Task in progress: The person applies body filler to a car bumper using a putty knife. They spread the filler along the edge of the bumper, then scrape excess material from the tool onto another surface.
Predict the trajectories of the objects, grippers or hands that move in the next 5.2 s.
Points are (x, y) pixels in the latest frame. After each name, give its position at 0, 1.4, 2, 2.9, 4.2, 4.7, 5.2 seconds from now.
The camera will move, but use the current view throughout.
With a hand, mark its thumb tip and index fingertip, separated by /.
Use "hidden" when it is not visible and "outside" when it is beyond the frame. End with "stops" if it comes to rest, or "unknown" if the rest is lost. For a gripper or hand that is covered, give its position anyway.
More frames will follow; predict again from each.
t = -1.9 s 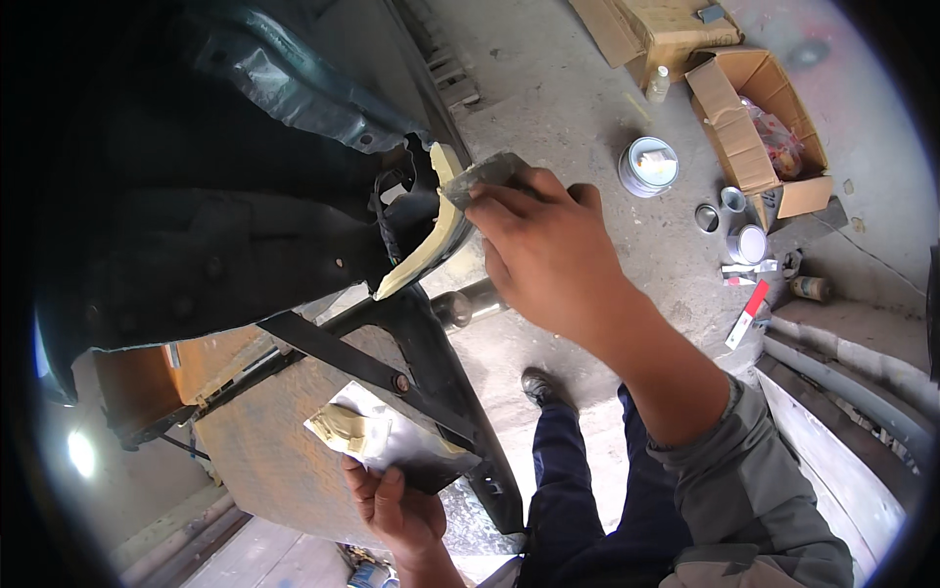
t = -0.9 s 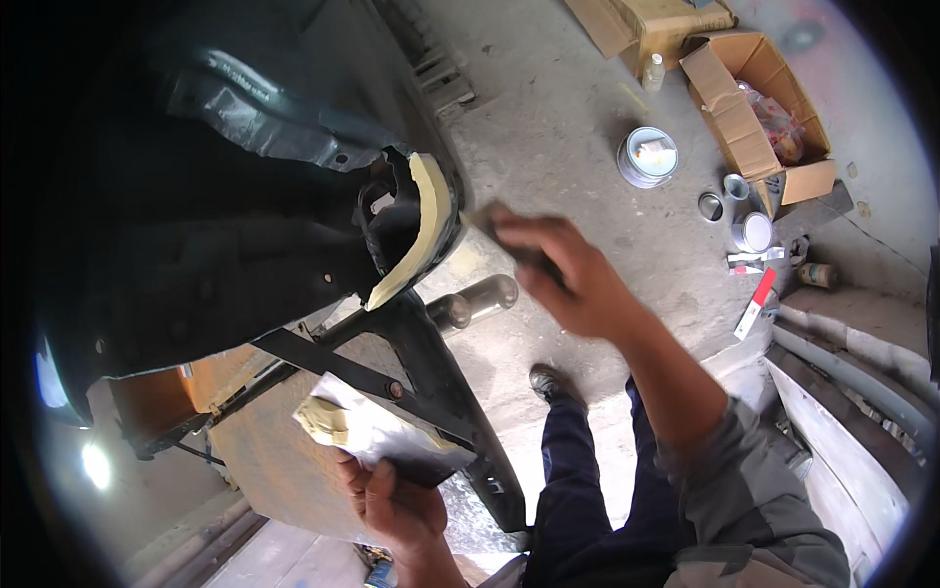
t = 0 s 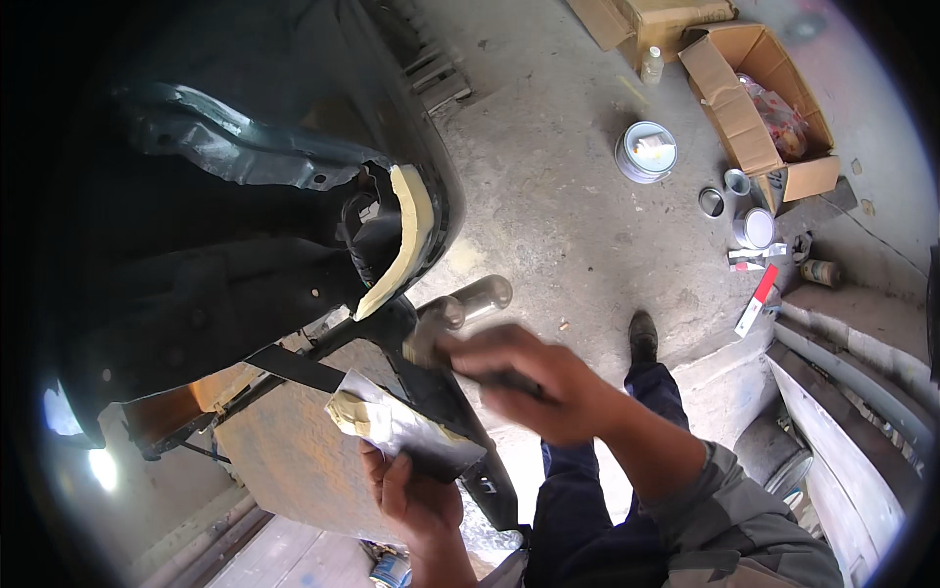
thin metal putty scraper: (458, 357) (405, 231) (377, 248) (391, 213) (480, 290) (550, 354) (380, 219)
rectangular metal filler plate: (407, 426) (491, 527) (551, 524) (568, 525) (595, 494) (612, 441) (605, 427)
left hand: (404, 467)/(368, 411) (506, 548)/(465, 522) (571, 547)/(538, 529) (587, 546)/(555, 527) (555, 528)/(549, 494) (518, 427)/(540, 405) (537, 439)/(563, 420)
right hand: (491, 401)/(464, 375) (458, 191)/(384, 210) (403, 213)/(357, 238) (390, 170)/(384, 210) (478, 250)/(395, 259) (564, 337)/(471, 337) (400, 180)/(345, 199)

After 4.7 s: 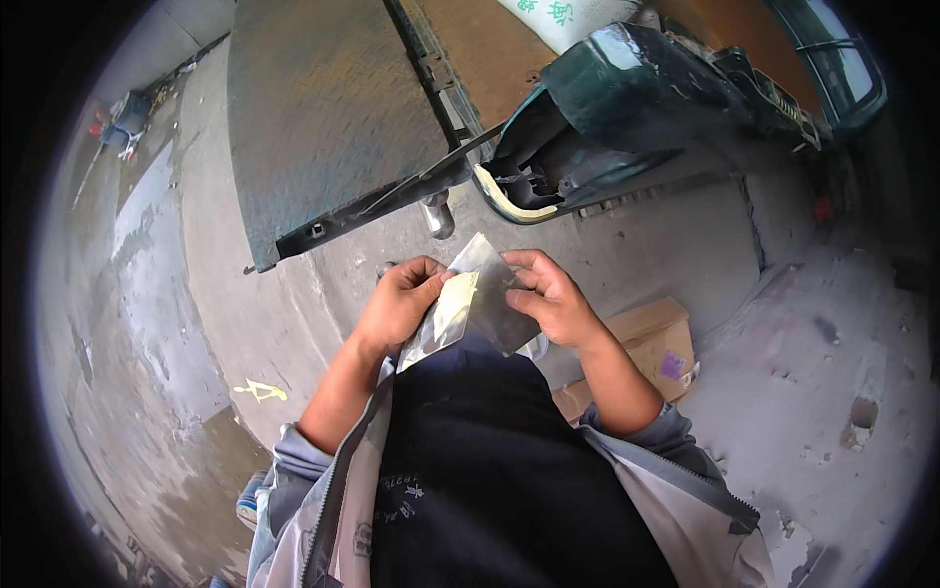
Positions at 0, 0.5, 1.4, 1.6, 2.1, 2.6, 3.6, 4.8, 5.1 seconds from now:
thin metal putty scraper: (496, 293) (542, 210) (506, 185) (505, 185) (499, 182) (499, 182) (513, 192) (333, 370) (247, 385)
rectangular metal filler plate: (439, 322) (416, 317) (389, 331) (388, 329) (391, 332) (394, 334) (395, 335) (304, 416) (229, 431)
left hand: (449, 276)/(452, 283) (405, 278)/(413, 291) (377, 296)/(383, 304) (378, 296)/(383, 304) unknown
right hand: (509, 299)/(499, 259) (558, 226)/(557, 196) (520, 198)/(509, 174) (520, 200)/(510, 176) (518, 195)/(502, 173) (514, 193)/(503, 174) (530, 212)/(518, 185) (342, 367)/(329, 332) (257, 381)/(249, 344)

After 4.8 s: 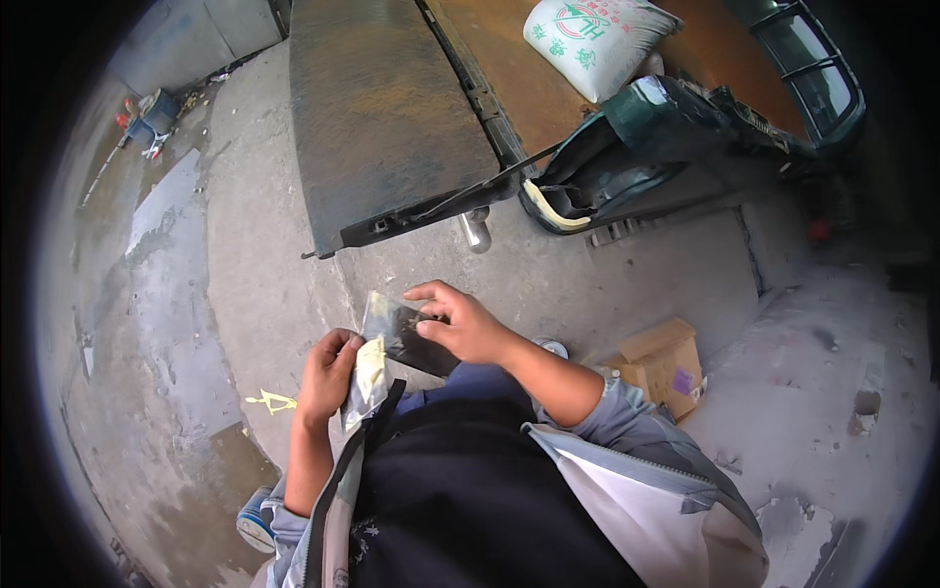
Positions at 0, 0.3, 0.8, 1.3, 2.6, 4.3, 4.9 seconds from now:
thin metal putty scraper: (408, 332) (305, 351) (202, 377) (135, 300) (110, 118) outside outside
rectangular metal filler plate: (366, 384) (269, 406) (163, 375) (106, 301) (108, 159) (206, 0) outside
left hand: (356, 340)/(361, 347) (247, 383)/(261, 392) (159, 387)/(156, 371) (111, 319)/(105, 300) (102, 177)/(103, 163) outside outside
right hand: (419, 328)/(408, 297) (319, 346)/(316, 310) (198, 367)/(194, 332) (127, 290)/(132, 266) (107, 110)/(114, 99) outside outside

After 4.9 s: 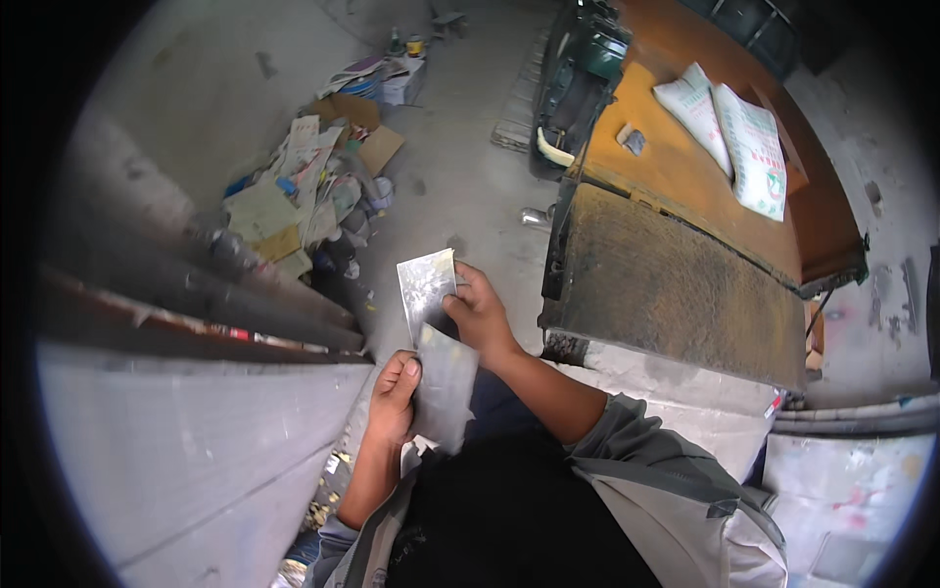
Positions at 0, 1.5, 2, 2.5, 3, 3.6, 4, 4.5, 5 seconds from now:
thin metal putty scraper: (430, 293) (557, 130) (554, 138) (550, 138) (553, 144) (553, 143) (556, 146) stops
rectangular metal filler plate: (444, 388) (406, 157) (406, 160) (409, 157) (408, 162) (406, 171) (405, 175) (404, 178) (403, 183)
left hand: (406, 360)/(418, 365) (425, 137)/(428, 144) (423, 146)/(421, 153) (426, 140)/(427, 152) (423, 144)/(424, 157) (420, 154)/(421, 164) (417, 158)/(418, 168) stops
right hand: (446, 297)/(453, 264) (566, 137)/(571, 117) (563, 141)/(562, 126) (558, 139)/(556, 126) (568, 145)/(553, 133) (570, 142)/(553, 133) (575, 146)/(556, 136) stops

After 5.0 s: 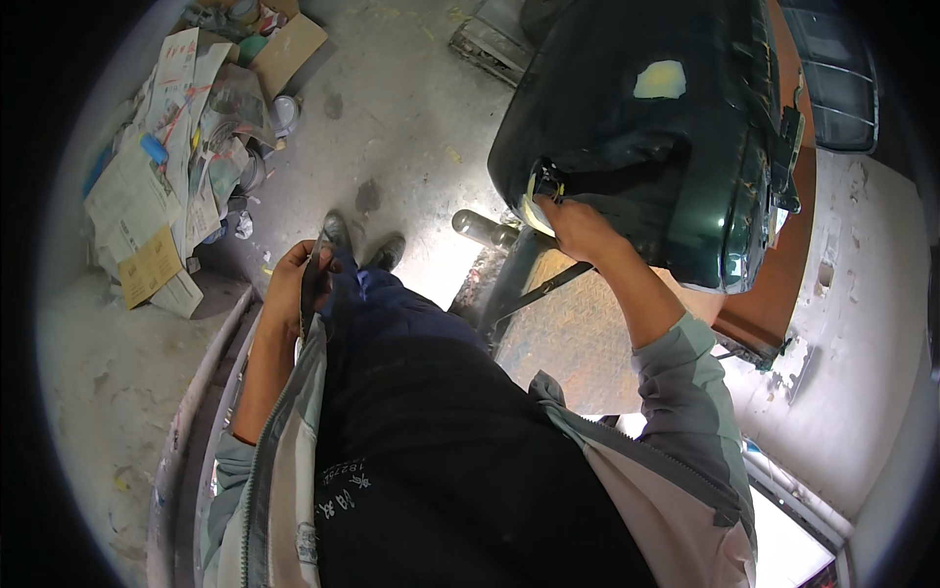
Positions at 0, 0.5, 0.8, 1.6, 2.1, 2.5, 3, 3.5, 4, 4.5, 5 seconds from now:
thin metal putty scraper: (539, 218) (543, 215) (542, 215) (549, 219) (557, 209) (517, 276) (527, 254) (519, 243) (516, 225) (523, 225) (527, 226)
rectangular metal filler plate: (310, 285) (308, 290) (312, 289) (306, 290) (308, 285) (342, 243) (449, 206) (479, 160) (469, 125) (473, 112) (479, 112)
left hand: (328, 245)/(330, 251) (324, 250)/(326, 255) (328, 250)/(330, 255) (320, 250)/(323, 255) (329, 244)/(330, 247) (372, 217)/(367, 226) (490, 201)/(484, 209) (503, 183)/(493, 186) (487, 150)/(480, 155) (493, 144)/(480, 147) (494, 141)/(483, 144)
right hand: (563, 231)/(543, 198) (566, 226)/(544, 194) (565, 226)/(543, 199) (571, 226)/(548, 200) (577, 231)/(565, 190) (534, 284)/(548, 257) (529, 264)/(538, 253) (527, 255)/(544, 270) (530, 238)/(545, 258) (544, 235)/(542, 252) (537, 237)/(546, 256)

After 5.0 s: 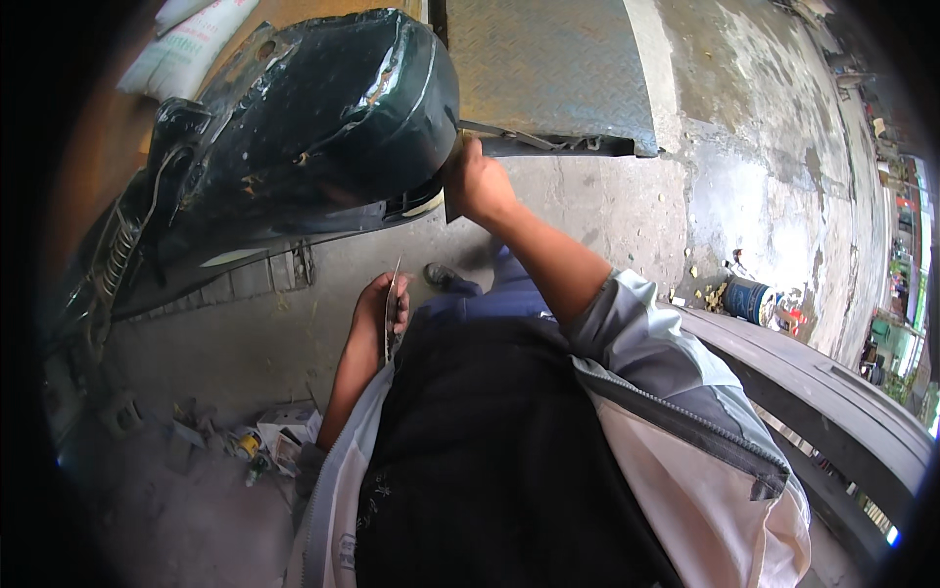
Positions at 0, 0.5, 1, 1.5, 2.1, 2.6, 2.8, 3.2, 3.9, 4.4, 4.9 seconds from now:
thin metal putty scraper: (452, 188) (516, 247) (650, 257) (712, 273) (753, 218) (776, 173) (781, 168) (793, 165) (815, 153) (828, 153) (827, 139)
rectangular metal filler plate: (391, 309) (414, 297) (547, 244) (677, 255) (726, 221) (754, 181) (761, 172) (757, 144) (818, 128) (824, 137) (838, 108)
left hand: (403, 279)/(409, 279) (417, 248)/(419, 265) (581, 210)/(577, 222) (696, 230)/(690, 229) (729, 194)/(727, 190) (756, 157)/(750, 155) (762, 149)/(756, 148) (755, 123)/(751, 124) (819, 126)/(816, 118) (824, 132)/(822, 123) (839, 111)/(836, 98)
right hand: (458, 173)/(470, 148) (524, 263)/(533, 215) (656, 260)/(671, 226) (724, 276)/(733, 255) (764, 219)/(766, 201) (785, 171)/(782, 155) (790, 166)/(787, 150) (799, 168)/(800, 153) (821, 147)/(812, 140) (832, 155)/(833, 155) (831, 139)/(828, 132)

